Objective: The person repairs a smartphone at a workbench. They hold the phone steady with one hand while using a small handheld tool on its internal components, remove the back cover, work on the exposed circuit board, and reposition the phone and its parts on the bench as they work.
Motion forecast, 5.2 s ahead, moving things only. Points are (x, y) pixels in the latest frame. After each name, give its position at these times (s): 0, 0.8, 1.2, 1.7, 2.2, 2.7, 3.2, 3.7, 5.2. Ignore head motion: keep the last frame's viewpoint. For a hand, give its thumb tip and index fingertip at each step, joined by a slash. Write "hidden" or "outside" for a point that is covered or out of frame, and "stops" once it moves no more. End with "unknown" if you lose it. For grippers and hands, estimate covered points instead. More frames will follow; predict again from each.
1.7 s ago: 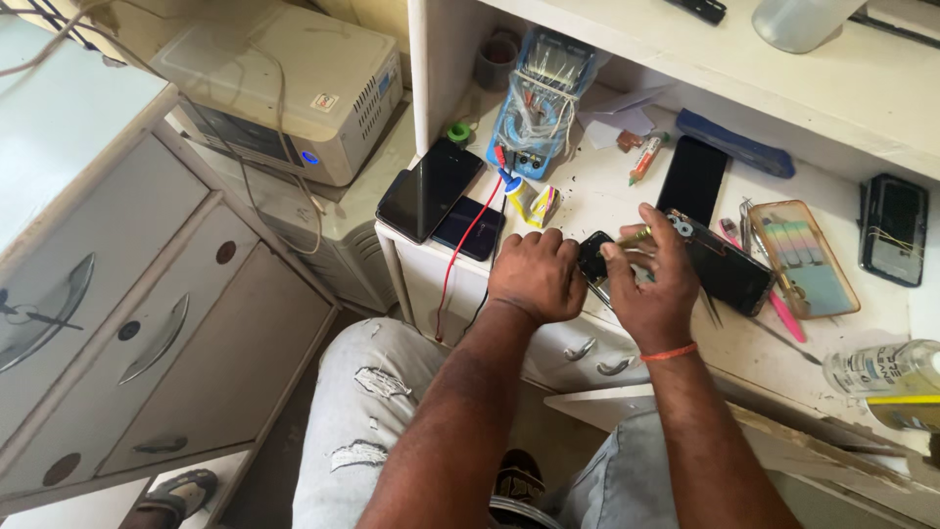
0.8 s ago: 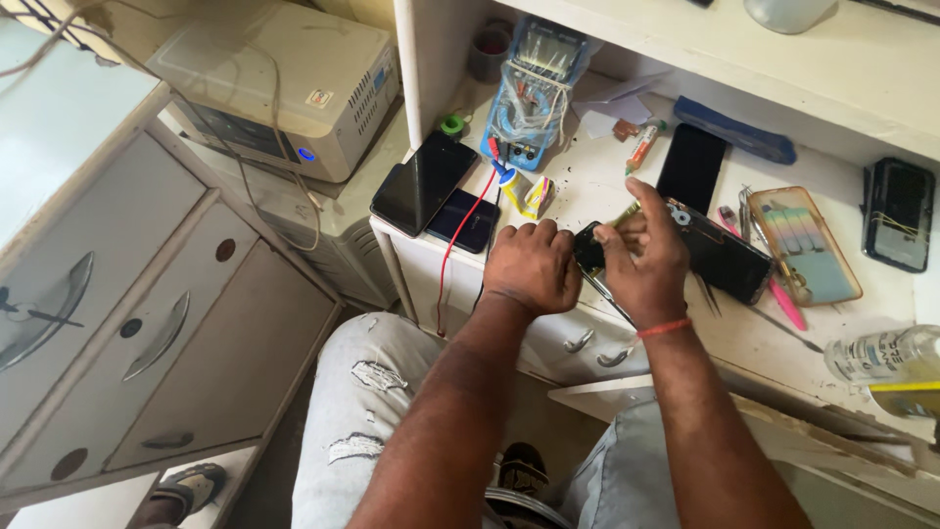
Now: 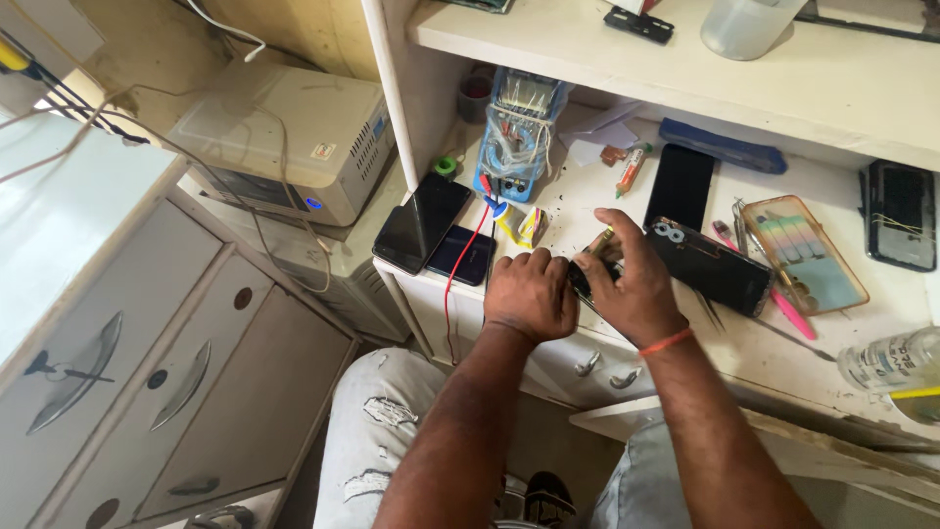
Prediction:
green precision screwdriver: (601, 242) (614, 248) (617, 248) (619, 243) (617, 247) (614, 249) (613, 247) (621, 239) (625, 241)
opened smartphone body: (586, 287) (601, 292) (604, 292) (599, 289) (604, 292) (601, 288) (600, 288) (600, 288) (608, 291)
right hand: (581, 257)/(601, 213) (601, 254)/(614, 212) (612, 253)/(623, 211) (601, 257)/(625, 212) (612, 254)/(628, 206) (612, 253)/(632, 207) (605, 252)/(626, 210) (601, 252)/(629, 209) (626, 244)/(655, 192)

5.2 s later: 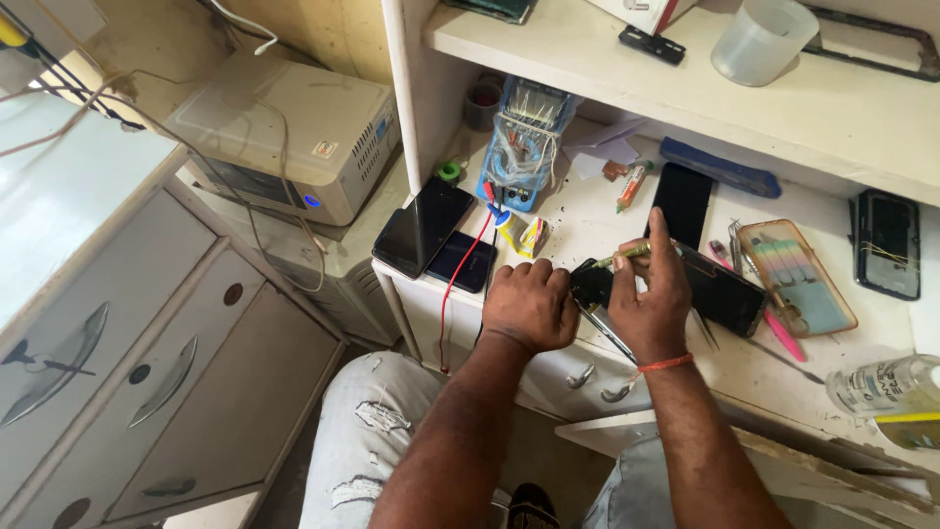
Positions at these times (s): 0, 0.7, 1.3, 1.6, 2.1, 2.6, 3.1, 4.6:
green precision screwdriver: (623, 256) (610, 239) (619, 247) (625, 244) (627, 244) (618, 251) (621, 247) (623, 255)
right hand: (624, 259)/(655, 209) (601, 251)/(616, 196) (597, 258)/(630, 208) (606, 256)/(646, 207) (618, 252)/(653, 201) (617, 255)/(629, 211) (606, 250)/(632, 209) (628, 254)/(646, 218)

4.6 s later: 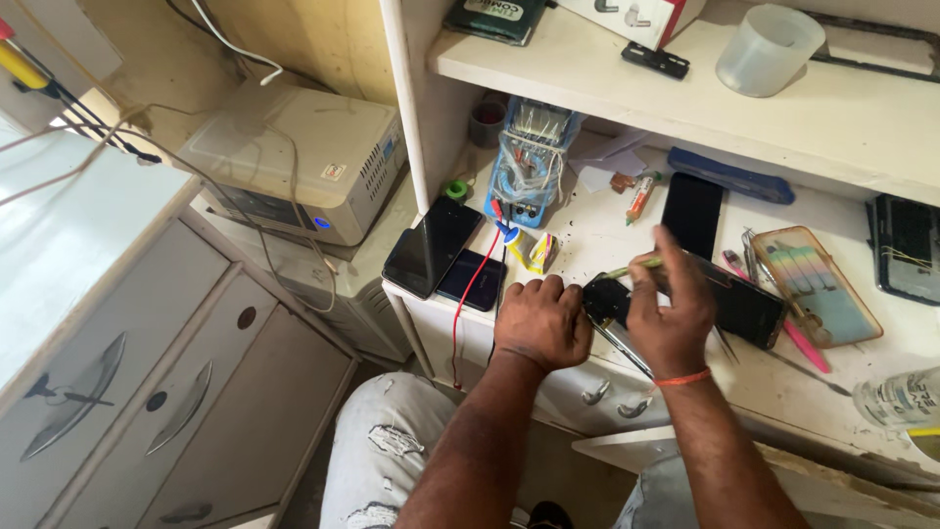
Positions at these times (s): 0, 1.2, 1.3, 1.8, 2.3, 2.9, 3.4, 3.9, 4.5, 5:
green precision screwdriver: (634, 267) (668, 270) (668, 270) (674, 271) (641, 260) (627, 254) (623, 251) (628, 250) (635, 253) (639, 254)
right hand: (640, 267)/(656, 230) (675, 266)/(702, 225) (676, 265)/(704, 226) (685, 262)/(716, 227) (644, 258)/(664, 229) (634, 250)/(642, 205) (620, 250)/(625, 209) (624, 258)/(634, 209) (638, 254)/(662, 204) (639, 252)/(659, 208)

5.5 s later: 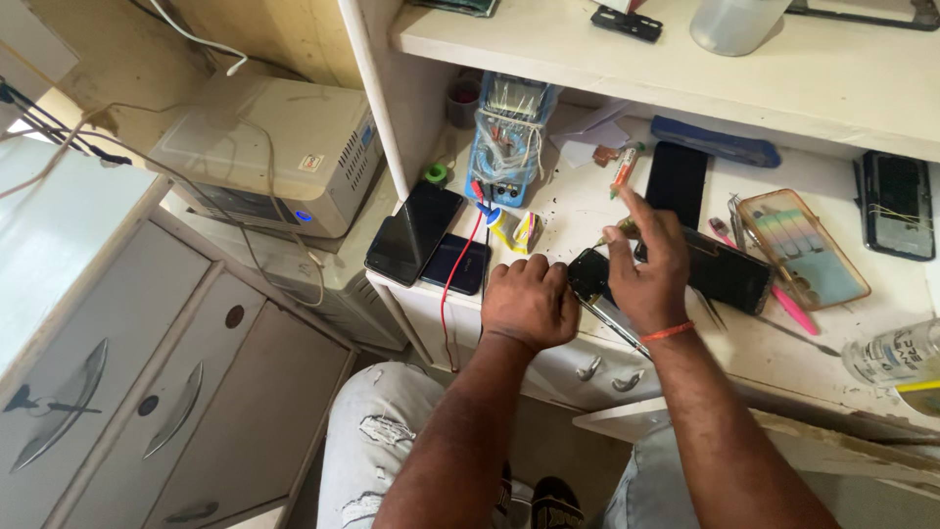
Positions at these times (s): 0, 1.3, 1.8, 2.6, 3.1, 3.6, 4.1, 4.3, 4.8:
green precision screwdriver: (618, 232) (618, 231) (616, 234) (621, 233) (626, 232) (645, 231) (608, 253) stops
opened smartphone body: (607, 298) (610, 298) (609, 299) (617, 303) (617, 303) (624, 305) stops
right hand: (612, 232)/(625, 189) (625, 234)/(635, 183) (630, 233)/(633, 190) (621, 231)/(639, 186) (624, 233)/(646, 189) (652, 230)/(668, 212) (643, 255)/(646, 241) (619, 290)/(631, 279) (611, 297)/(629, 283)

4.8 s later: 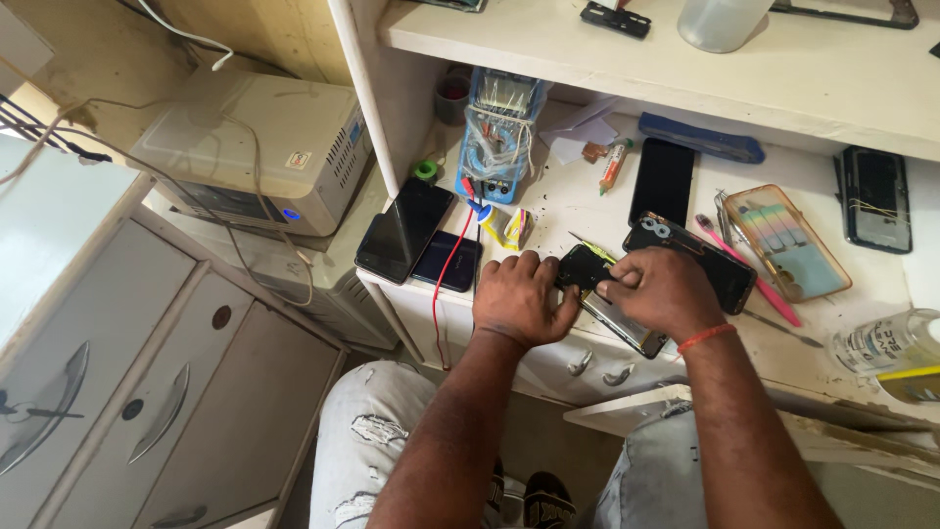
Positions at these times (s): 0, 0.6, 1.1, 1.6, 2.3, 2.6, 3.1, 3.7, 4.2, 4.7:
black plastic motherboard cover: (583, 269) (581, 268) (582, 267) (581, 266) (580, 267) (579, 268) (579, 266) (581, 265) (586, 261) (562, 231)
right hand: (601, 292)/(618, 279) (602, 295)/(605, 276) (602, 279)/(604, 272) (602, 279)/(603, 271) (603, 281)/(604, 271) (604, 281)/(606, 270) (601, 275)/(605, 269) (598, 252)/(606, 247) (606, 251)/(606, 241) (581, 220)/(586, 215)

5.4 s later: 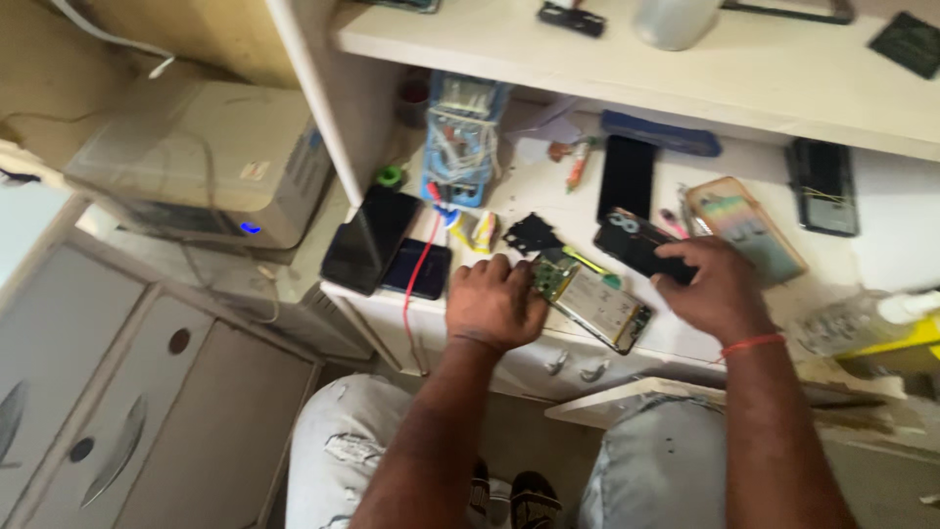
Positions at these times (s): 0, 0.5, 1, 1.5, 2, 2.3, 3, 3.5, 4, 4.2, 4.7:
glossy phone back cover with camera holes: (648, 247) (655, 247) (657, 232) (649, 271) (611, 283) (598, 281) (589, 274) (586, 272) (586, 269) (591, 264) (598, 267)
left hand: (536, 296)/(529, 271) (530, 291)/(527, 269) (531, 292)/(530, 271) (533, 292)/(524, 275) (541, 295)/(531, 261) (542, 297)/(542, 265) (541, 300)/(543, 266) (551, 312)/(557, 271) stops
right hand: (655, 279)/(664, 252) (658, 275)/(664, 271) (701, 235)/(712, 231) (680, 263)/(669, 259) (642, 268)/(633, 268) (631, 265)/(624, 267) (593, 317)/(622, 263) (591, 312)/(616, 265) (588, 310)/(616, 264) (592, 303)/(621, 262) (598, 311)/(633, 249)

